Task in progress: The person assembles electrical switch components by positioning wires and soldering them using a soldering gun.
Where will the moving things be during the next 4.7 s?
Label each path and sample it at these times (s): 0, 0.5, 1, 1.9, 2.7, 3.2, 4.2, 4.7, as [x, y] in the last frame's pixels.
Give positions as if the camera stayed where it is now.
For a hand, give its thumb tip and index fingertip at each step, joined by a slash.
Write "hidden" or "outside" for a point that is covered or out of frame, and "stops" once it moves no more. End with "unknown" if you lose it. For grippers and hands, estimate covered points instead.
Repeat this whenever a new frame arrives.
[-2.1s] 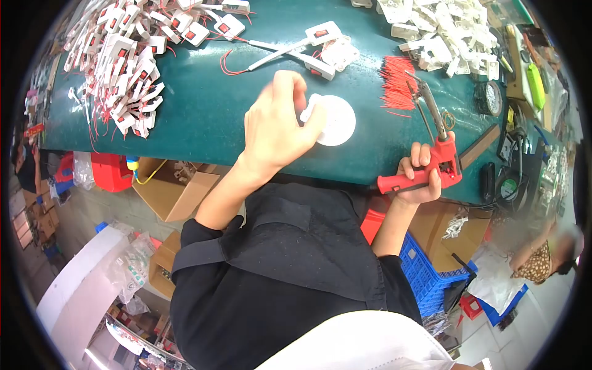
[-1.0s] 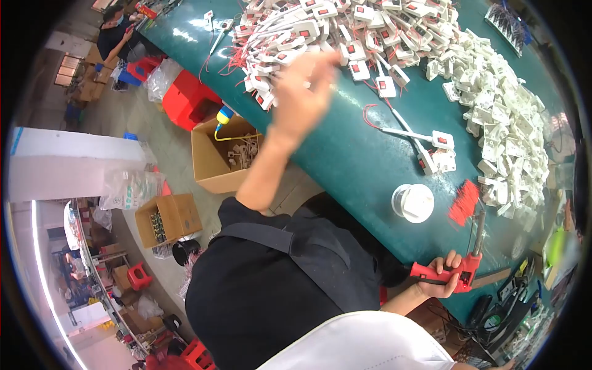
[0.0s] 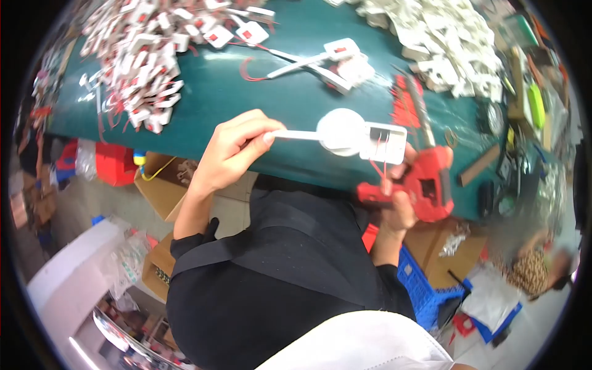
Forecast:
red soldering gun: [426, 176] [422, 182] [393, 189] [408, 206] [407, 205] [405, 204] [416, 148] [413, 172]
white switch housing with stem and red wires: [379, 142] [377, 171] [351, 182] [330, 164] [329, 168] [329, 169] [319, 155] [330, 146]
left hand: [271, 135]/[278, 132] [310, 167]/[331, 161] [338, 157]/[334, 153] [331, 128]/[321, 124] [332, 131]/[324, 127] [330, 131]/[324, 127] [332, 119]/[328, 114] [342, 148]/[343, 121]
right hand: [400, 194]/[447, 150] [384, 191]/[445, 155] [343, 209]/[419, 172] [390, 230]/[425, 183] [388, 228]/[420, 185] [388, 226]/[416, 184] [406, 171]/[429, 107] [398, 200]/[438, 139]

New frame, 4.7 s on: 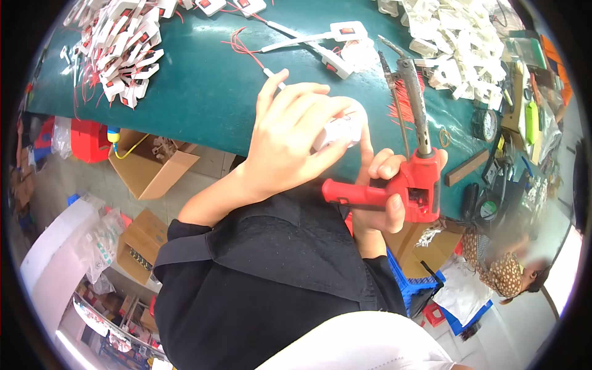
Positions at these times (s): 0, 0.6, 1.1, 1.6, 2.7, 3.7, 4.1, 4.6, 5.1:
red soldering gun: [416, 176] [434, 214] [427, 208] [430, 203] [439, 181] [440, 184] [443, 184] [438, 182] [440, 180]
white switch housing with stem and red wires: [328, 135] [325, 136] [325, 135] [324, 134] [308, 134] [334, 25] [340, 14] stops
white plastic switch cover: [344, 128] [349, 124] [352, 121] [355, 122] [313, 138] hidden hidden hidden hidden
white plastic switch cover: hidden hidden hidden hidden hidden hidden outside [351, 121] hidden
left hand: [341, 139]/[346, 110] [335, 131]/[329, 127] [340, 131]/[331, 131] [339, 132]/[331, 129] [287, 94]/[309, 85] [308, 8]/outside outside [352, 129]/[361, 118] [348, 134]/[349, 137]
right hand: [400, 204]/[444, 144] [419, 243]/[451, 191] [412, 233]/[434, 187] [414, 227]/[437, 173] [435, 196]/[453, 159] [435, 196]/[454, 161] [435, 196]/[455, 162] [435, 195]/[453, 159] [431, 195]/[450, 158]

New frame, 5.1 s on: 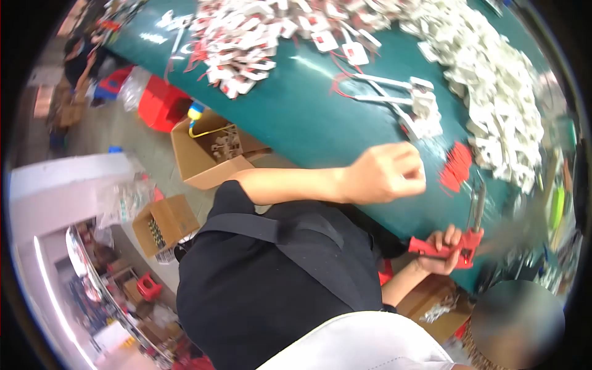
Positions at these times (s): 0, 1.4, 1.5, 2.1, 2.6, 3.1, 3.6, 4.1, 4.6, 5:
red soldering gun: [466, 242] [423, 249] [425, 249] [425, 251] [452, 236] [435, 240] [431, 229] [432, 234] [450, 260] [432, 254]
white switch housing with stem and red wires: hidden hidden hidden outside [423, 219] [404, 224] [390, 230] [388, 238] [387, 193] [390, 195]
left hand: [408, 183]/[410, 184] [300, 60]/[308, 49] [234, 5]/outside [235, 2]/outside [377, 185]/[385, 179] [405, 202]/[410, 198] [389, 217]/[400, 214] [391, 226]/[398, 221] [394, 170]/[390, 164] [396, 169]/[389, 164]
right hand: [456, 253]/[479, 226] [456, 253]/[478, 227] [456, 253]/[478, 227] [455, 258]/[482, 231] [430, 242]/[473, 219] [397, 243]/[463, 233] [400, 226]/[452, 218] [403, 229]/[453, 224] [432, 276]/[473, 244] [413, 269]/[446, 241]

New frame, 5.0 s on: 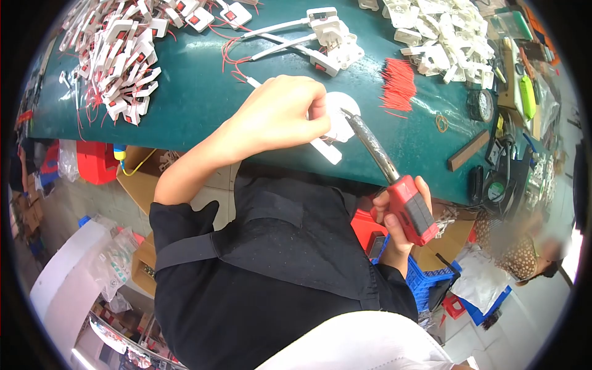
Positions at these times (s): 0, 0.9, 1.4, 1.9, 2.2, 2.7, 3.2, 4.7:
red soldering gun: [403, 194] [422, 191] [413, 131] [411, 163] [442, 186] [427, 194] [424, 188] [443, 170]
white switch housing with stem and red wires: [326, 148] [324, 149] [318, 145] [320, 127] [316, 120] [314, 118] [312, 117] [305, 118]
white plastic switch cover: [339, 122] [339, 122] [341, 121] [340, 123] [342, 118] [341, 117] [343, 116] [313, 117]
left hand: [319, 117]/[310, 114] [322, 117]/[309, 115] [322, 113]/[312, 107] [329, 138]/[341, 119] [330, 130]/[343, 123] [332, 128]/[329, 125] [336, 125]/[326, 126] [290, 79]/[311, 72]
right hand: [387, 218]/[415, 173] [404, 215]/[429, 162] [409, 151]/[424, 93] [403, 187]/[428, 123] [429, 209]/[462, 154] [413, 221]/[433, 170] [414, 216]/[427, 163] [439, 183]/[453, 145]

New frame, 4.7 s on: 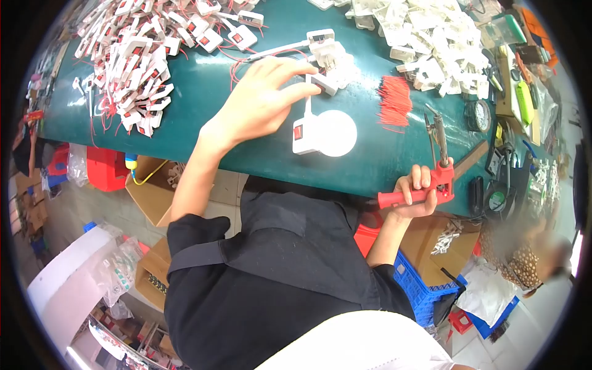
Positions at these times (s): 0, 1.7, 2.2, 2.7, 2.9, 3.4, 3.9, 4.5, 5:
white switch housing with stem and red wires: hidden hidden hidden hidden hidden hidden hidden [59, 114] [75, 88]
white plastic switch cover: hidden hidden hidden outside [312, 69] [329, 134] [327, 132] [334, 133] [334, 133]
bunch of assembled white switches: [332, 67] [155, 204] hidden hidden hidden hidden hidden hidden hidden
left hand: [291, 98]/[309, 92] [151, 189]/[152, 191] [183, 46]/[189, 35] outside [322, 56]/[322, 55] [331, 145]/[330, 127] [331, 143]/[331, 129] [115, 84]/[110, 76] [91, 82]/[88, 83]
right hand: [435, 193]/[449, 156] [430, 190]/[444, 154] [434, 194]/[449, 157] [434, 195]/[450, 158] [434, 194]/[449, 154] [433, 192]/[448, 153] [432, 191]/[448, 153] [424, 198]/[443, 155] [423, 203]/[444, 159]

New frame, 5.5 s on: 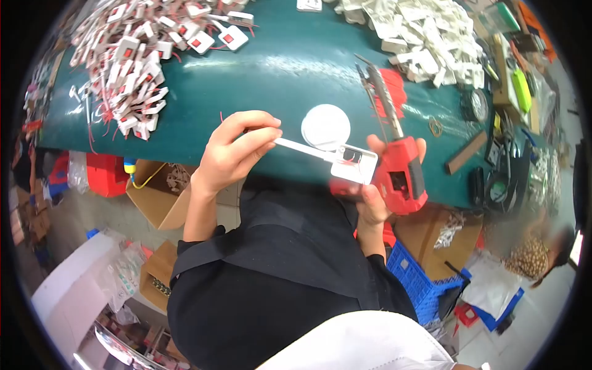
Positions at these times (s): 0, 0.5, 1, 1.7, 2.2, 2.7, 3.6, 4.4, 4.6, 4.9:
red soldering gun: [400, 166] [391, 171] [374, 181] [406, 201] [405, 201] [392, 201] [390, 196] [413, 150] [396, 130] [397, 154]
white switch housing with stem and red wires: [352, 164] [344, 169] [326, 174] [303, 163] [297, 161] [306, 154] [305, 150] [308, 150] [303, 151] [268, 174]
left hand: [268, 139]/[273, 132] [329, 185]/[343, 176] [315, 153]/[319, 145] [311, 138]/[305, 132] [310, 138]/[300, 135] [312, 127]/[303, 128] [317, 123]/[304, 128] [318, 123]/[305, 127] [312, 121]/[306, 120] [278, 146]/[290, 141]
right hand: [364, 188]/[424, 141] [350, 192]/[412, 144] [331, 197]/[399, 157] [393, 222]/[420, 173] [389, 224]/[418, 177] [377, 224]/[405, 180] [373, 216]/[395, 176] [408, 170]/[421, 111] [395, 153]/[401, 95] [387, 175]/[408, 113]

